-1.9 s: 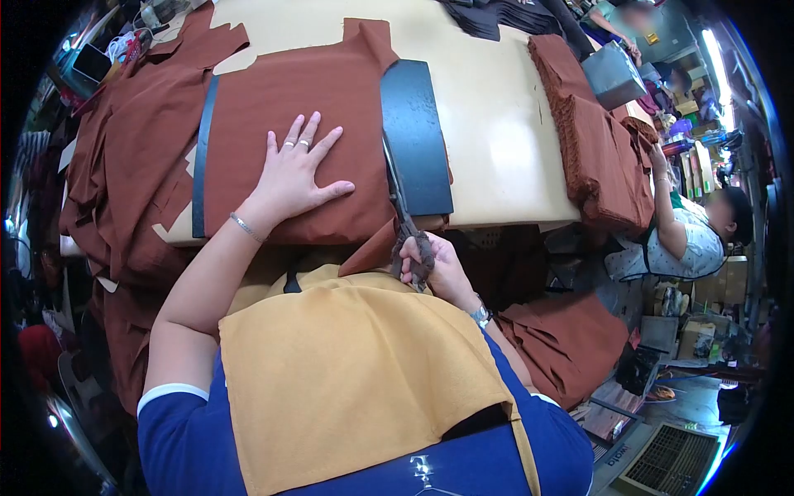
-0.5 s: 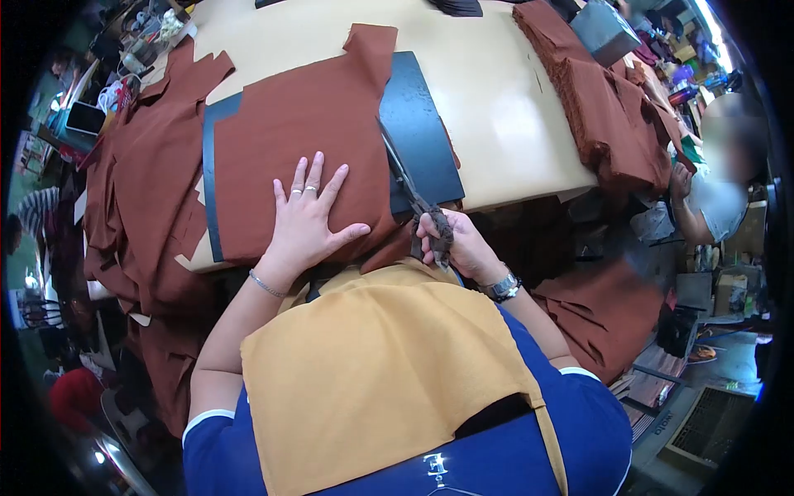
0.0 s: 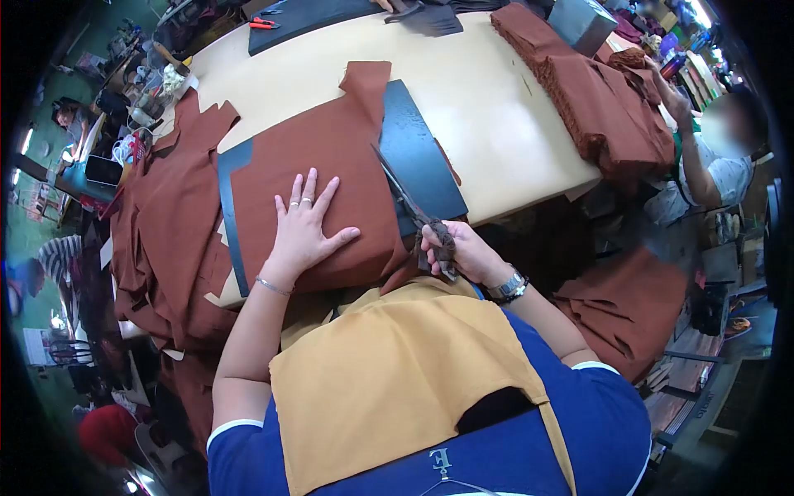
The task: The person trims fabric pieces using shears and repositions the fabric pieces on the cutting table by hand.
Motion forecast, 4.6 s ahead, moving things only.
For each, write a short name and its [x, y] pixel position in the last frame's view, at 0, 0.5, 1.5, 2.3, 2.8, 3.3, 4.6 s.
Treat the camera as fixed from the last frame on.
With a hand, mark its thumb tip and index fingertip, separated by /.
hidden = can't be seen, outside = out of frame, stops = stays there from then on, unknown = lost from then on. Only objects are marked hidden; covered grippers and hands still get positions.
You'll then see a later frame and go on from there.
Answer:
large metal shears with wrapped handles: [419, 216] [425, 228] [425, 227] [422, 220] [424, 223] [424, 224] [428, 231]
rust-brown fabric piece with straps: [318, 186] [326, 185] [332, 198] [338, 202] hidden hidden [348, 208]
left hand: [356, 234]/[334, 181] [351, 241]/[321, 198] [348, 202]/[355, 137] [362, 221]/[348, 150] unknown
right hand: [428, 228]/[428, 246] [436, 250]/[442, 260] [436, 250]/[439, 259] [437, 233]/[441, 255] [439, 239]/[446, 252] [442, 243]/[446, 252] [439, 251]/[443, 261]

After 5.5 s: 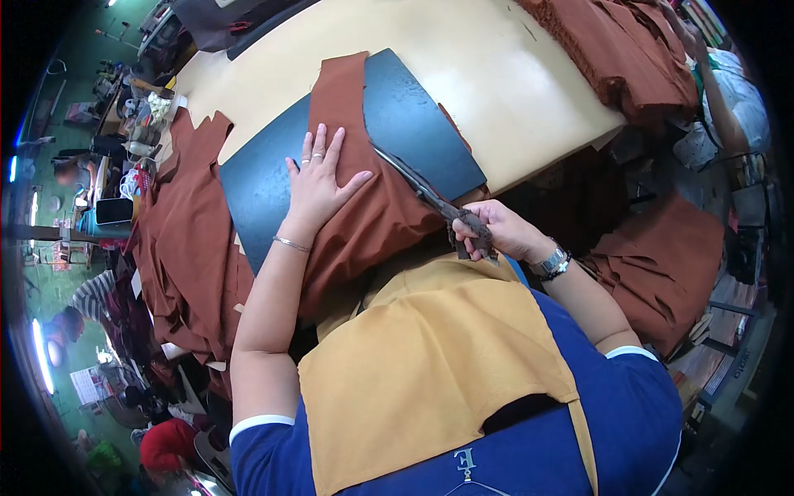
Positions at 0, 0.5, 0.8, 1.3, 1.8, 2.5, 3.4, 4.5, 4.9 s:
large metal shears with wrapped handles: [442, 206] [439, 203] [435, 200] [433, 197] [436, 199] [436, 198] [428, 187] [479, 201] [479, 201]
rust-brown fabric piece with straps: [360, 202] [368, 207] [371, 213] [369, 195] [377, 202] hidden [383, 216] [360, 227] [364, 224]
right hand: [453, 225]/[461, 237] [452, 222]/[460, 236] [451, 217]/[458, 232] [451, 218]/[458, 231] [450, 217]/[456, 231] [446, 215]/[450, 227] [441, 203]/[438, 218] [509, 220]/[508, 234] [501, 232]/[511, 236]

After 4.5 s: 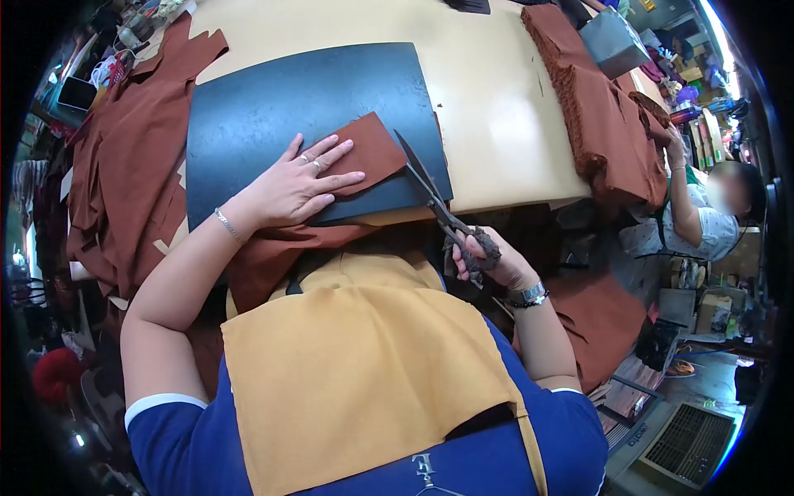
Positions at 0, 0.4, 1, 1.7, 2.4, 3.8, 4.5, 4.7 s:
rust-brown fabric piece with straps: [316, 198] [322, 196] [329, 192] [333, 192] [336, 192] [334, 196] [169, 148] [123, 129]
right hand: [468, 240]/[458, 253] [455, 249]/[460, 256] [460, 252]/[463, 259] [462, 253]/[465, 259] [467, 255]/[464, 262] [444, 230]/[450, 242] [443, 239]/[447, 247] [445, 238]/[447, 247]

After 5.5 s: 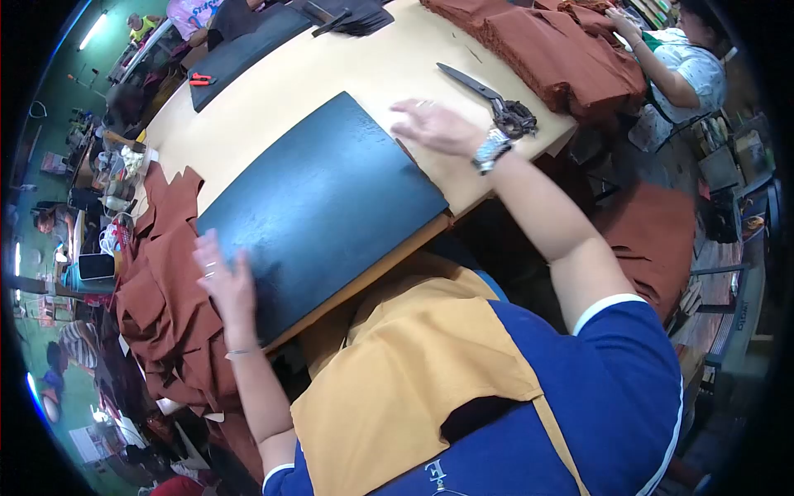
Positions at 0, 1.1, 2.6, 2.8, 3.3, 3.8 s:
large metal shears with wrapped handles: [495, 102] [495, 102] [495, 102] [495, 102] [489, 101] [468, 136]
rust-brown fabric piece with straps: [648, 242] [636, 245] [262, 203] [261, 217] [244, 260] [249, 239]
left hand: [239, 252]/[207, 233] [317, 246]/[294, 219] [263, 216]/[235, 188] [246, 246]/[215, 224] [285, 219]/[271, 181] [308, 224]/[295, 172]
right hand: [399, 130]/[402, 111] [656, 197]/[659, 196] [424, 112]/[422, 94] [486, 91]/[490, 80] [507, 120]/[510, 107] [484, 143]/[481, 159]

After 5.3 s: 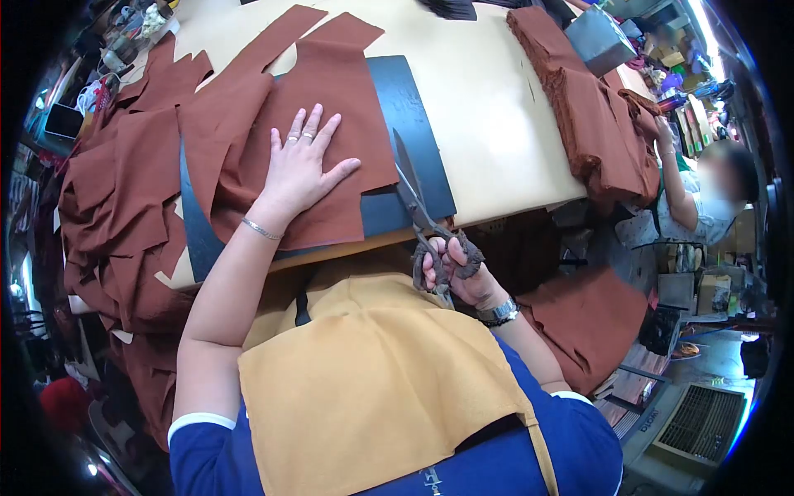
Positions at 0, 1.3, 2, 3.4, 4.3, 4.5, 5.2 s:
large metal shears with wrapped handles: [419, 215] [417, 221] [425, 230] [431, 237] [435, 222] stops
right hand: [459, 237]/[429, 265] [430, 251]/[426, 262] [435, 261]/[431, 271] [437, 260]/[432, 271] [430, 246]/[424, 260] [428, 246]/[424, 261] [429, 234]/[423, 252]

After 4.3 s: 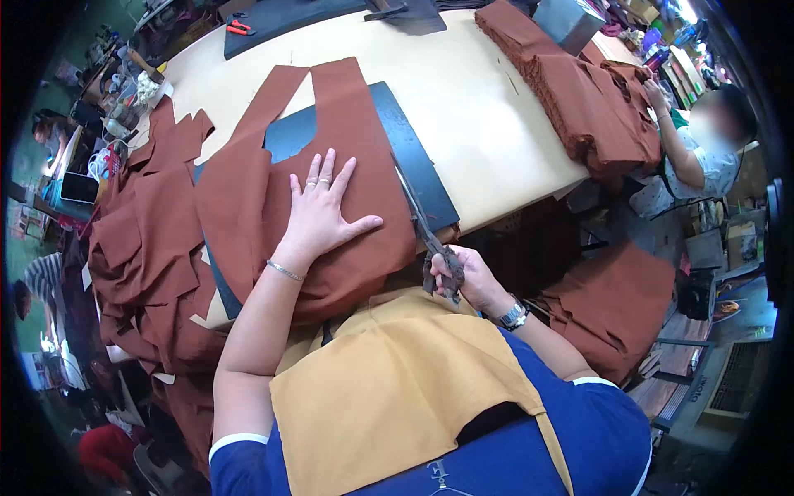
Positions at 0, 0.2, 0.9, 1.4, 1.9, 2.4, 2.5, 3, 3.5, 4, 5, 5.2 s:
large metal shears with wrapped handles: [427, 232] [426, 233] [428, 231] [427, 229] [424, 224] [420, 213] [422, 215] [418, 200] [415, 189] [414, 182] [409, 169] [406, 157]
right hand: [436, 255]/[434, 269] [435, 256]/[434, 271] [434, 244]/[432, 262] [435, 242]/[431, 263] [428, 237]/[427, 255] [426, 223]/[425, 245] [427, 226]/[425, 246] [423, 210]/[424, 234] [419, 195]/[419, 220] [412, 184]/[415, 209] [407, 171]/[413, 194] [403, 163]/[408, 187]

